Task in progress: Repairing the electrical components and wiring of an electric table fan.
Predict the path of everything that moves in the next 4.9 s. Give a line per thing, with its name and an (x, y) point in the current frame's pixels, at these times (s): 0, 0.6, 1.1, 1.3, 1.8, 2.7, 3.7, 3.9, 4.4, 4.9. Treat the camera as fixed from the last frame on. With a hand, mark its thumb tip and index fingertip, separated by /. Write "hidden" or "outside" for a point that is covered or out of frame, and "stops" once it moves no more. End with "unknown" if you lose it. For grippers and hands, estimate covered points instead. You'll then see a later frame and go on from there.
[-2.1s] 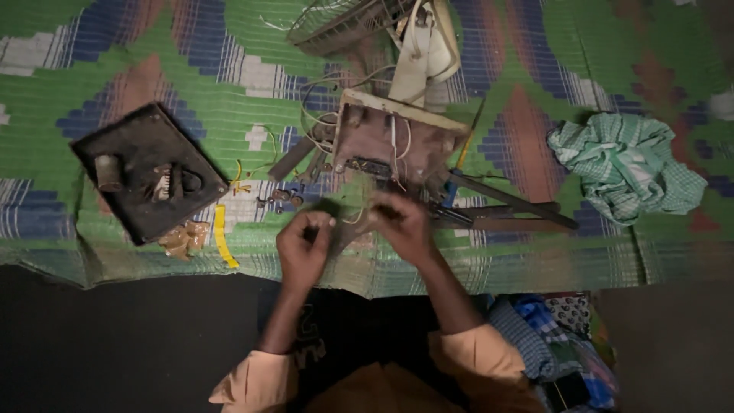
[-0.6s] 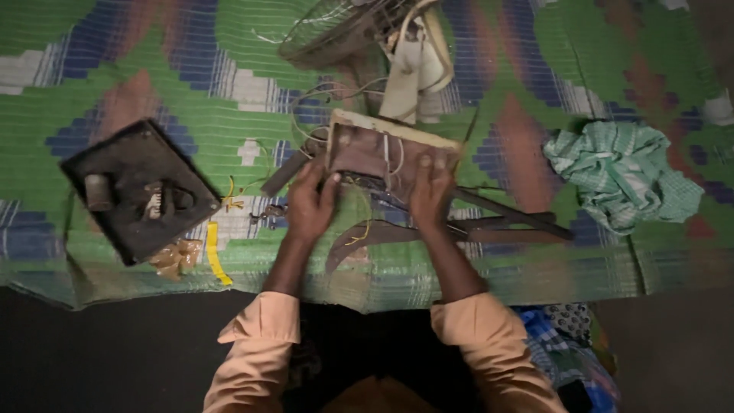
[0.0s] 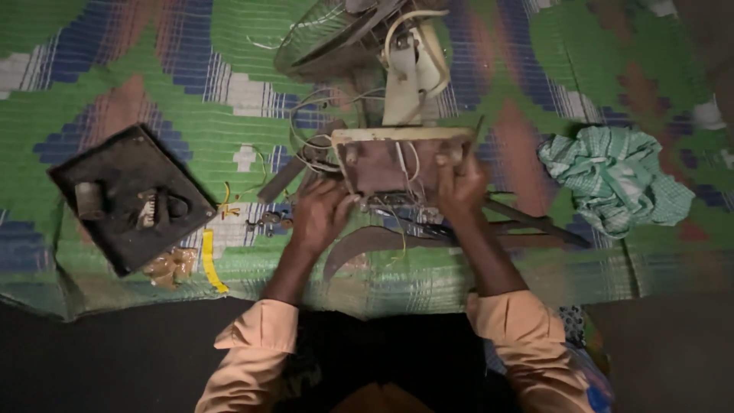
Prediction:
cream table fan: (400, 98) (412, 91) (406, 88) (408, 89) (401, 91) (345, 82) (320, 93) (316, 96) (297, 121) (289, 109)
left hand: (354, 195)/(353, 186) (339, 139)/(334, 121) (443, 98)/(421, 82) (437, 101)/(427, 90) (430, 104)/(427, 79) (351, 120)/(347, 107) (309, 138)/(316, 138) (307, 146)/(306, 164) (330, 155)/(290, 133) (329, 135)/(286, 150)
right hand: (445, 155)/(448, 161) (437, 184)/(457, 172) (439, 220)/(441, 211) (432, 220)/(436, 214) (421, 226)/(428, 206) (385, 233)/(399, 212) (364, 223)/(366, 212) (366, 224)/(366, 214) (375, 228)/(388, 209) (372, 218)/(384, 196)

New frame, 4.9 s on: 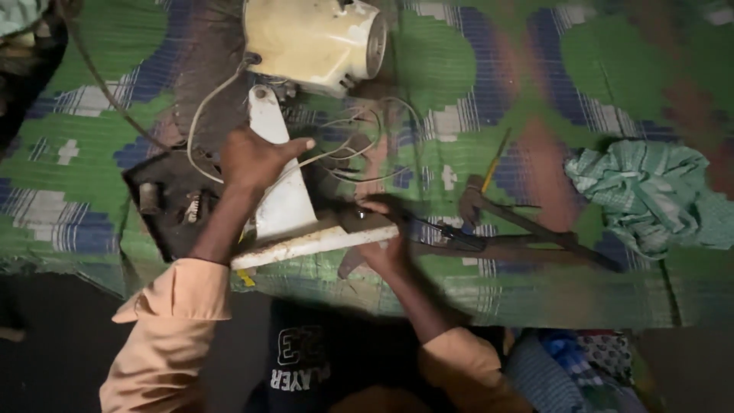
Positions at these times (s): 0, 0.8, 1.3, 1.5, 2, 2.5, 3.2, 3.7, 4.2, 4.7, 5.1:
cream table fan: (271, 124) (341, 106) (420, 86) (418, 81) (393, 65) (340, 96) (345, 113) (338, 114) (322, 115) (322, 126) (322, 129)
left hand: (307, 147)/(270, 161) (367, 140)/(335, 103) (428, 119)/(408, 76) (436, 116)/(414, 75) (409, 89)/(374, 78) (355, 106)/(342, 111) (300, 178)/(301, 165) (290, 194)/(300, 192) (251, 194)/(263, 190) (256, 208)/(266, 205) (262, 210)/(269, 206)
right hand: (352, 227)/(361, 206) (376, 221)/(402, 214) (382, 227)/(402, 221) (380, 232)/(396, 226) (412, 211)/(442, 203) (400, 187)/(443, 157) (403, 191)/(447, 147) (405, 217)/(449, 185) (398, 230)/(421, 196) (414, 225)/(427, 201) (397, 274)/(399, 263)

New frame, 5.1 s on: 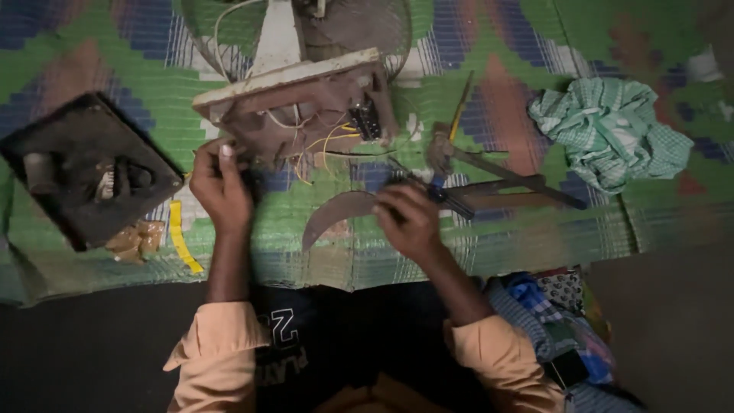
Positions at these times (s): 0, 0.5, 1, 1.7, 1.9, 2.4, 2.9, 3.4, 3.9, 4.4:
cream table fan: (284, 52) (284, 48) (282, 51) (283, 52) (283, 52) (283, 52) (289, 57) (296, 58) stops
black-handled screwdriver: (447, 200) (447, 200) (436, 192) (403, 212) (400, 213) (412, 215) (413, 218) (406, 212) (398, 212) (398, 211)
curved rusty sickle: (373, 204) (377, 187) (388, 198) stops
left hand: (226, 147)/(232, 144) (224, 147)/(231, 141) (228, 147)/(235, 143) (354, 192)/(335, 182) (363, 184)/(364, 177) (367, 153)/(373, 151) (377, 157)/(374, 151) (385, 159)/(372, 159) stops
right hand: (381, 204)/(383, 192) (365, 200)/(368, 184) (438, 206)/(442, 182) (412, 235)/(412, 204) (410, 236)/(407, 206) (414, 243)/(420, 209) (418, 238)/(422, 210) (410, 239)/(414, 208) (400, 234)/(404, 208) (399, 233)/(404, 206)

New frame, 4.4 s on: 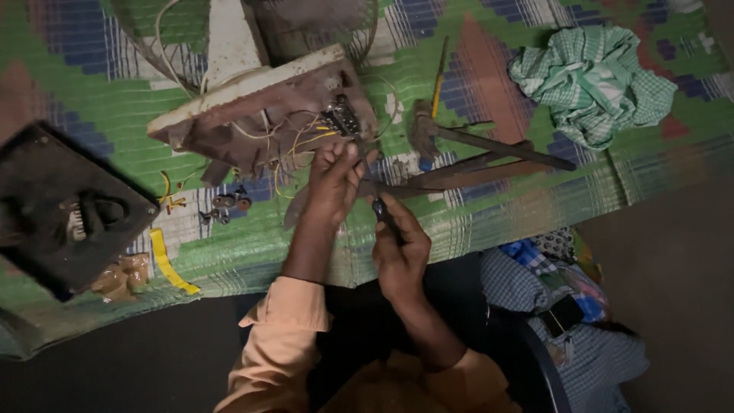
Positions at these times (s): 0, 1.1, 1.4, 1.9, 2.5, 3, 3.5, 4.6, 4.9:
cream table fan: (243, 53) (238, 54) (235, 56) (221, 65) (212, 61) (215, 58) stops
black-handled screwdriver: (377, 202) (375, 200) (373, 204) (386, 195) (361, 204) (363, 203) (365, 204) (366, 200) (361, 207)
left hand: (352, 149)/(340, 151) (353, 150)/(345, 147) (353, 149)/(346, 149) (334, 142)/(334, 137) (306, 141)/(325, 135) (312, 142)/(329, 135) (319, 141)/(336, 137) (340, 153)/(342, 140) (341, 154)/(340, 141)
right hand: (381, 227)/(382, 197) (380, 226)/(381, 196) (379, 230)/(379, 198) (391, 217)/(394, 189) (369, 230)/(370, 196) (370, 227)/(371, 195) (371, 230)/(372, 197) (375, 237)/(373, 207) (368, 243)/(373, 208)

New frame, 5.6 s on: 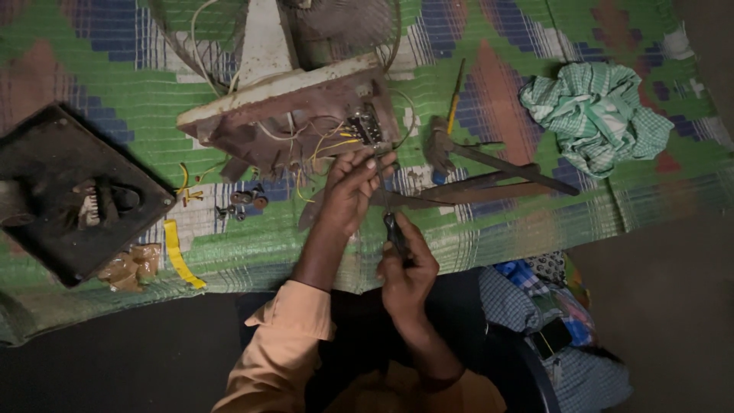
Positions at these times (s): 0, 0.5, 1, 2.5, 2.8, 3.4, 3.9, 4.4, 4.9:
left hand: (372, 161)/(371, 151) (360, 145)/(361, 151) (368, 152)/(363, 162) (379, 166)/(387, 173) (386, 168)/(389, 177) (386, 172)/(393, 170) (389, 174)/(394, 160) (381, 171)/(388, 158) (384, 178)/(387, 160)
right hand: (390, 249)/(398, 215) (405, 231)/(386, 219) (408, 222)/(393, 211) (393, 233)/(398, 207) (401, 227)/(408, 201) (416, 231)/(398, 216) (416, 232)/(397, 215) (402, 236)/(399, 217) (399, 239)/(394, 216)

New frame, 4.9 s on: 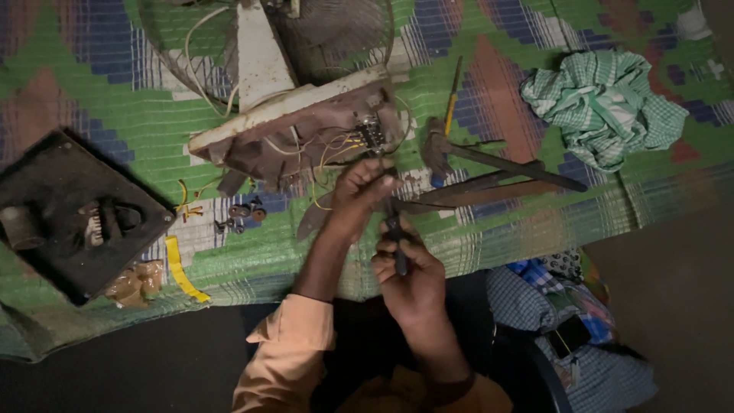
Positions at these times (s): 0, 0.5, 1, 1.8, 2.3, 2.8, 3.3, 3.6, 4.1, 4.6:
black-handled screwdriver: (392, 210) (395, 210) (396, 209) (396, 209) (393, 209) (434, 148) (410, 153) (409, 156) (407, 157) (412, 152)
left hand: (390, 181)/(392, 164) (388, 181)/(391, 166) (389, 181)/(392, 165) (387, 179)/(394, 165) (375, 154)/(380, 164) (383, 167)/(387, 161) (277, 212)/(279, 206) (235, 219)/(230, 202) (239, 213)/(235, 204) (312, 181)/(280, 163)
right hand: (407, 243)/(401, 220) (414, 242)/(407, 221) (418, 241)/(406, 218) (422, 237)/(407, 216) (403, 235)/(403, 214) (418, 165)/(427, 141) (398, 168)/(408, 151) (398, 170)/(408, 152) (396, 172)/(407, 153) (401, 167)/(409, 149)

